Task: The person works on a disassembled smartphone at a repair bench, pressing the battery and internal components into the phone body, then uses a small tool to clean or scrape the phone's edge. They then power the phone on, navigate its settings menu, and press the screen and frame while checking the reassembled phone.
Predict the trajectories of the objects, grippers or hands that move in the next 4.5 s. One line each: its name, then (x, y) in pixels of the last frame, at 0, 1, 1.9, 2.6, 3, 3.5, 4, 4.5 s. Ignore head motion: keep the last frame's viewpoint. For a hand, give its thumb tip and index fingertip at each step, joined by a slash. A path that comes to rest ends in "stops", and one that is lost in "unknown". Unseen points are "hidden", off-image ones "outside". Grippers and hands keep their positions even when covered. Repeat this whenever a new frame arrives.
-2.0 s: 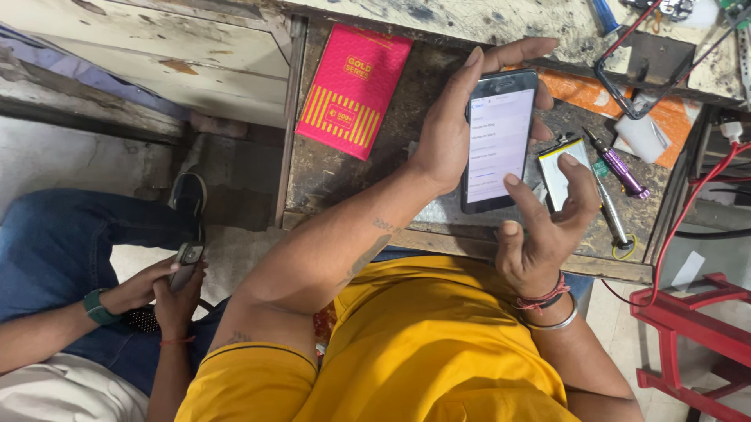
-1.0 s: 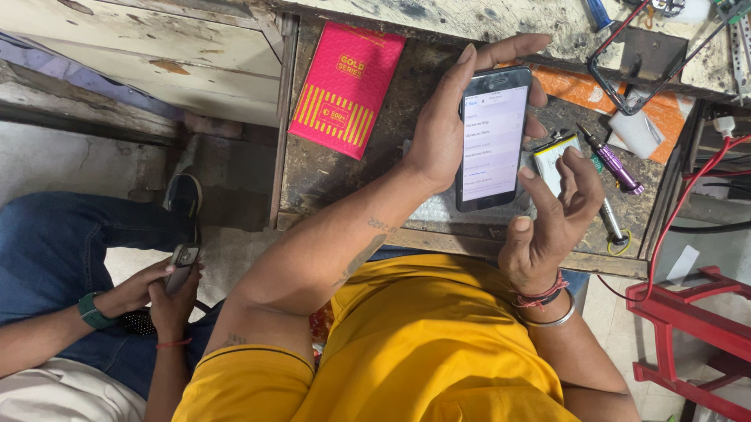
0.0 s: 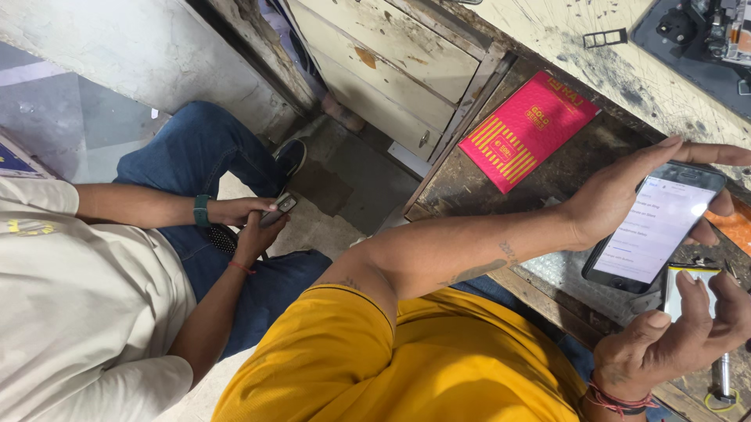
black smartphone: (654, 227) (660, 233) (666, 236) (664, 234) (670, 236) (668, 248) (681, 253) (683, 255)
left hand: (668, 138)/(746, 165) (672, 145)/(743, 167) (681, 150)/outside (675, 147)/outside (682, 143)/outside (693, 148)/outside (671, 141)/(730, 164) (692, 137)/(747, 175)
right hand: (659, 316)/(684, 274) (642, 316)/(662, 278) (659, 309)/(667, 274) (687, 323)/(695, 285) (715, 330)/(697, 283) (727, 301)/(648, 239) (739, 295)/(679, 240) (740, 298)/(681, 234)

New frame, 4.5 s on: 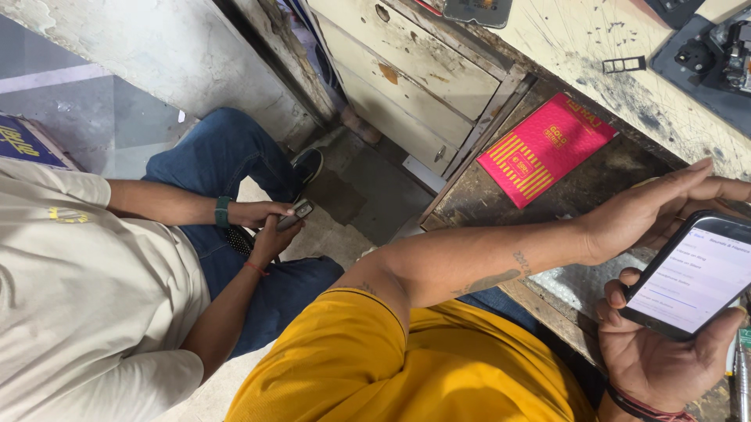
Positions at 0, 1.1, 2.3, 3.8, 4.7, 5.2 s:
black smartphone: (693, 275) (703, 283) (711, 241) (692, 232) (707, 240) (735, 257)
left hand: (705, 160)/outside (726, 197)/outside (696, 165)/outside (659, 162)/(746, 229) (684, 192)/outside (731, 250)/outside
right hand: (750, 321)/(692, 255) (750, 327)/(673, 267) outside/(655, 294) (634, 310)/(701, 285) (632, 288)/(726, 269) (636, 293)/(746, 270)

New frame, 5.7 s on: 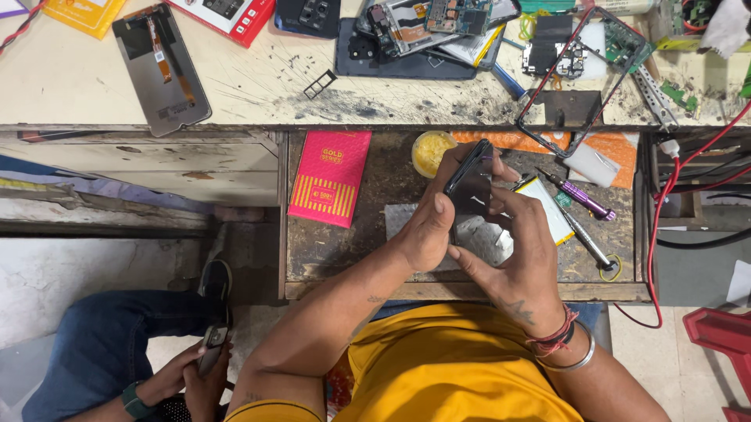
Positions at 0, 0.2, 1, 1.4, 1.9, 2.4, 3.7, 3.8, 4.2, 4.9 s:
left hand: (434, 204)/(492, 160) (433, 205)/(492, 160) (429, 207)/(489, 132) (434, 207)/(485, 124) (444, 207)/(488, 126) (452, 213)/(489, 132) (457, 206)/(492, 141) (458, 208)/(493, 142) (462, 210)/(495, 149) (462, 206)/(494, 147)
right hand: (453, 251)/(493, 189) (454, 251)/(493, 189) (461, 251)/(483, 196) (464, 251)/(482, 195) (467, 250)/(486, 192) (467, 252)/(485, 193) (475, 251)/(489, 193) (476, 251)/(489, 192) (476, 252)/(489, 194) (470, 253)/(489, 192)

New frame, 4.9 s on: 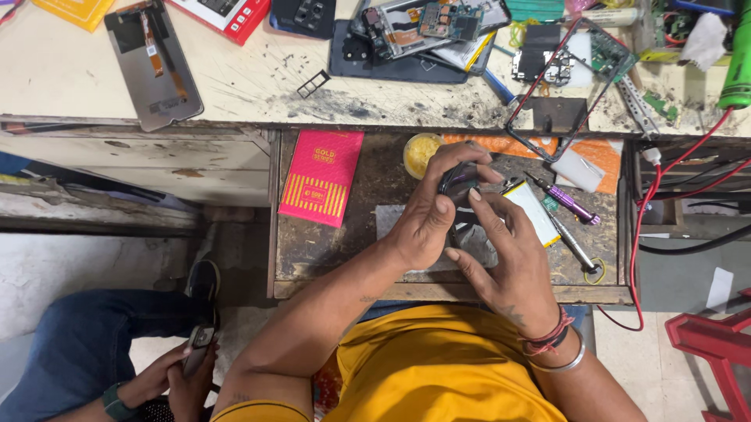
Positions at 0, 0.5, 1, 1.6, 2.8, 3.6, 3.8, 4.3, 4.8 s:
black smartphone: (460, 202) (461, 198) (464, 193) (467, 197) (468, 193) (481, 189) (488, 193) (500, 213) (497, 220)
left hand: (443, 207)/(476, 151) (436, 212)/(475, 147) (441, 211)/(476, 141) (446, 212)/(480, 150) (471, 206)/(478, 149) (477, 184)/(484, 151) (481, 187)/(485, 177) (496, 218)/(496, 198) (504, 229)/(499, 212)
right hand: (452, 254)/(471, 194) (454, 250)/(471, 195) (457, 247)/(472, 195) (458, 247)/(474, 195) (459, 243)/(474, 192) (472, 237)/(483, 188) (483, 235)/(488, 194) (515, 225)/(524, 214) (510, 231)/(521, 214)

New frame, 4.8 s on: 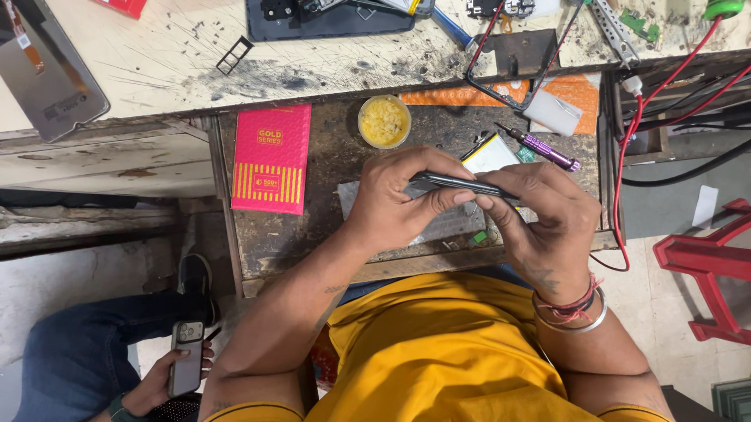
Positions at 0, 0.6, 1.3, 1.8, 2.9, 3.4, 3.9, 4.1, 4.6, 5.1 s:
black smartphone: (462, 186) (464, 189) (487, 177) (488, 172) (446, 161) (442, 159) (425, 168) (422, 167) (438, 183) (429, 176)
left hand: (470, 196)/(463, 178) (464, 195)/(456, 182) (467, 185)/(461, 164) (465, 180)/(457, 155) (430, 171)/(422, 146) (417, 165)/(407, 138) (432, 165)/(429, 135) (435, 170)/(449, 134) (456, 193)/(470, 163) (456, 181)/(462, 149)
right hand: (478, 196)/(489, 176) (482, 194)/(493, 180) (514, 192)/(534, 164) (510, 180)/(528, 160) (467, 181)/(476, 156) (475, 189)/(487, 160) (465, 194)/(469, 179) (442, 199)/(442, 178) (439, 206)/(445, 189) (555, 182)/(563, 166)

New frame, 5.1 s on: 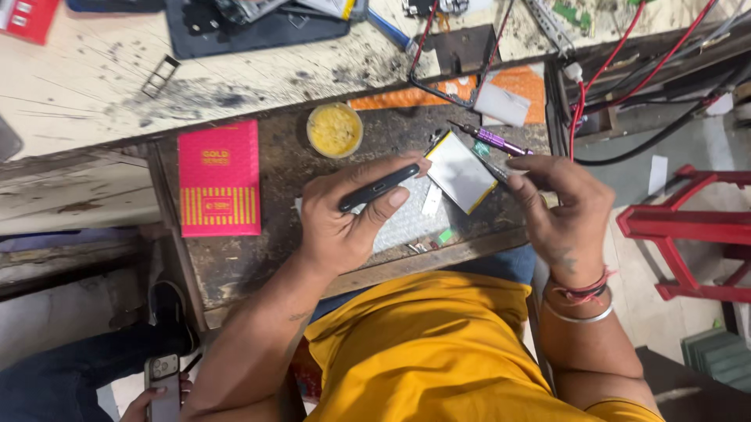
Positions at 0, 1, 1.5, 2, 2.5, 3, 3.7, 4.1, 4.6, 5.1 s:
black smartphone: (379, 188) (382, 176) (384, 171) (390, 179) (400, 191) (387, 193) (378, 205) (383, 193) (378, 196) (392, 206)
orange toothbrush: hidden hidden hidden hidden (426, 204) (487, 211) (502, 147) (414, 242) (385, 285) (496, 164)
left hand: (406, 190)/(409, 156) (408, 181)/(411, 147) (410, 175)/(413, 142) (414, 186)/(418, 148) (403, 198)/(409, 162) (401, 185)/(401, 153) (381, 186)/(388, 158) (403, 192)/(395, 157) (407, 195)/(395, 159) (365, 221)/(364, 165)
right hand: (508, 177)/(515, 161) (615, 29)/(623, 13) unknown

